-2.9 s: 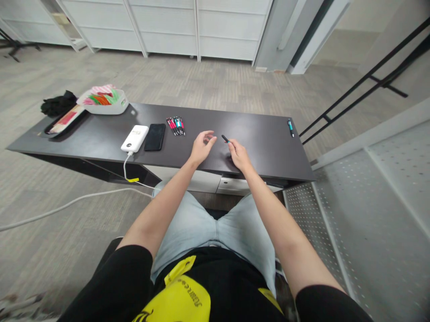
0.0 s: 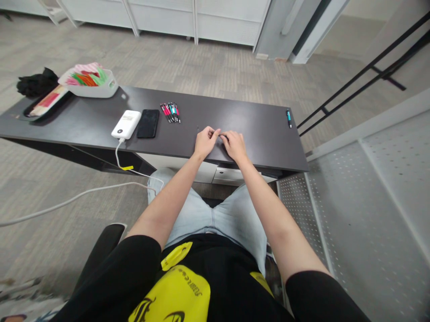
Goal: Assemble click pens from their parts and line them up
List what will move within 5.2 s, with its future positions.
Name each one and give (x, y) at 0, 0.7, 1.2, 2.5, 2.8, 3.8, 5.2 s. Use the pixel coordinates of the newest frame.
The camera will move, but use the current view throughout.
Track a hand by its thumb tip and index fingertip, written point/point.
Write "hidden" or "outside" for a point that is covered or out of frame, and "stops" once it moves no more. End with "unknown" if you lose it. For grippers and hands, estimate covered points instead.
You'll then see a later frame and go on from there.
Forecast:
black pen grip section: (218, 134) (211, 133) (210, 127) (202, 129) hidden hidden (203, 129)
white ink refill: hidden (217, 135) (227, 130) (222, 134) (219, 136) (220, 136) (214, 134)
left hand: (220, 129)/(214, 137) (216, 123)/(211, 135) (208, 124)/(208, 127) (204, 136)/(204, 133) (210, 137)/(209, 134) (205, 131)/(206, 132) (203, 139)/(203, 142)
right hand: (220, 137)/(218, 139) (221, 139)/(218, 139) (229, 135)/(228, 135) (225, 138)/(224, 139) (223, 140)/(222, 141) (223, 138)/(222, 140) (232, 130)/(229, 131)

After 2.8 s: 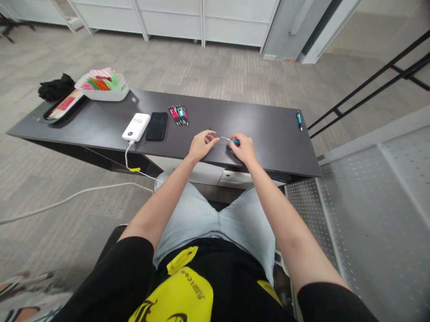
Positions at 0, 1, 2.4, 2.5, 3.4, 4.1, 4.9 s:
teal pen barrel: (236, 141) (236, 141) hidden hidden (236, 137) (235, 139) (227, 125)
white ink refill: (226, 139) (227, 138) (221, 136) (221, 135) (218, 131) stops
left hand: (217, 139)/(216, 136) (212, 134)/(213, 134) (210, 141)/(210, 145) (211, 141)/(211, 145) (215, 139)/(214, 143) (196, 136)/(195, 143) (199, 137)/(198, 143)
right hand: (230, 142)/(229, 143) (230, 141)/(229, 142) (240, 133)/(236, 134) (238, 133)/(234, 135) (230, 137)/(232, 138) (227, 143)/(229, 137) (221, 125)/(227, 130)

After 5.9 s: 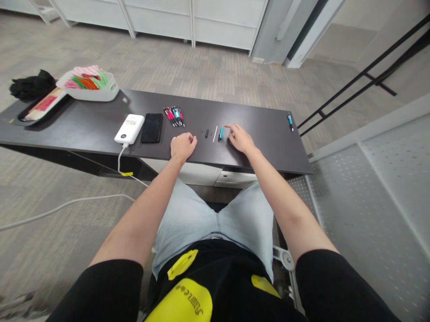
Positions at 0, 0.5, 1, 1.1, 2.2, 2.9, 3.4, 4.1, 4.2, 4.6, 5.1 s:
teal pen barrel: (220, 134) (220, 134) (220, 134) (220, 134) (246, 131) (245, 133) (237, 137) (230, 142) (229, 141) (231, 142) (245, 132)
white ink refill: (215, 134) (215, 134) (215, 134) (215, 134) (215, 134) (231, 141) (221, 138) (220, 141) (220, 141) (222, 134) (251, 124)
left hand: (192, 138)/(193, 144) (192, 140)/(190, 145) (192, 139)/(191, 145) (192, 139)/(191, 145) (194, 139)/(193, 142) (222, 142)/(223, 144) (211, 140)/(210, 141) (217, 143)/(215, 144) (220, 141)/(218, 141) (226, 139)/(220, 135) (200, 134)/(200, 128)
right hand: (232, 135)/(223, 128) (245, 145)/(242, 143) (229, 142)/(226, 134) (224, 142)/(219, 134) (245, 136)/(243, 134) (243, 137)/(242, 133) (239, 140)/(234, 137) (234, 144)/(228, 141) (232, 144)/(227, 141) (229, 144)/(226, 142) (238, 135)/(242, 135)

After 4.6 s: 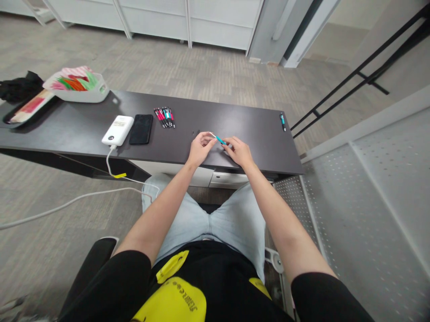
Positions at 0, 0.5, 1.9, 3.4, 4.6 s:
teal pen barrel: (222, 142) (236, 133) (224, 141) stops
white ink refill: (214, 135) (242, 125) (213, 139) stops
small pen spring: hidden hidden (206, 136) (215, 133) (212, 135)
left hand: (217, 140)/(211, 136) (191, 134)/(192, 129) (207, 137)/(203, 138) (206, 142)/(204, 137) (195, 138)/(198, 136)
right hand: (221, 145)/(219, 143) (229, 136)/(234, 136) (225, 144)/(221, 143) stops

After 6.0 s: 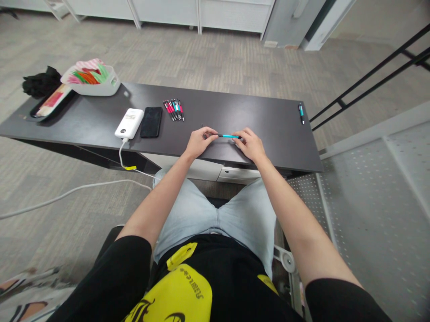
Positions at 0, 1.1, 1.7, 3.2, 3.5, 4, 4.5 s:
black pen grip section: (219, 136) (224, 138) (225, 139) (226, 138) (225, 140) (227, 137) (227, 133)
left hand: (216, 137)/(215, 136) (223, 140)/(220, 139) (224, 141)/(222, 139) (223, 136)/(221, 144) (222, 139)/(220, 144) (223, 138)/(220, 141) (202, 126)/(201, 126)

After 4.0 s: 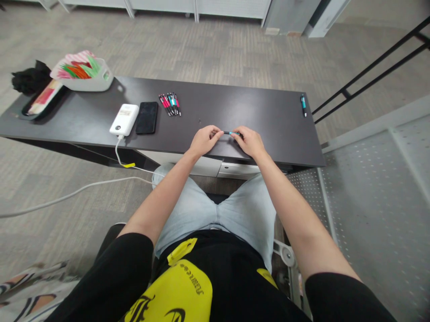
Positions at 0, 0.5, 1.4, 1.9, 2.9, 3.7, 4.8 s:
small pen tip cone: (200, 122) (200, 119) (221, 128) (221, 130) (222, 131) stops
left hand: (222, 133)/(219, 136) (200, 121)/(199, 121) (222, 130)/(218, 129) (222, 132)/(219, 131) (221, 132)/(221, 133) (222, 131)/(220, 138) (223, 133)/(220, 138)

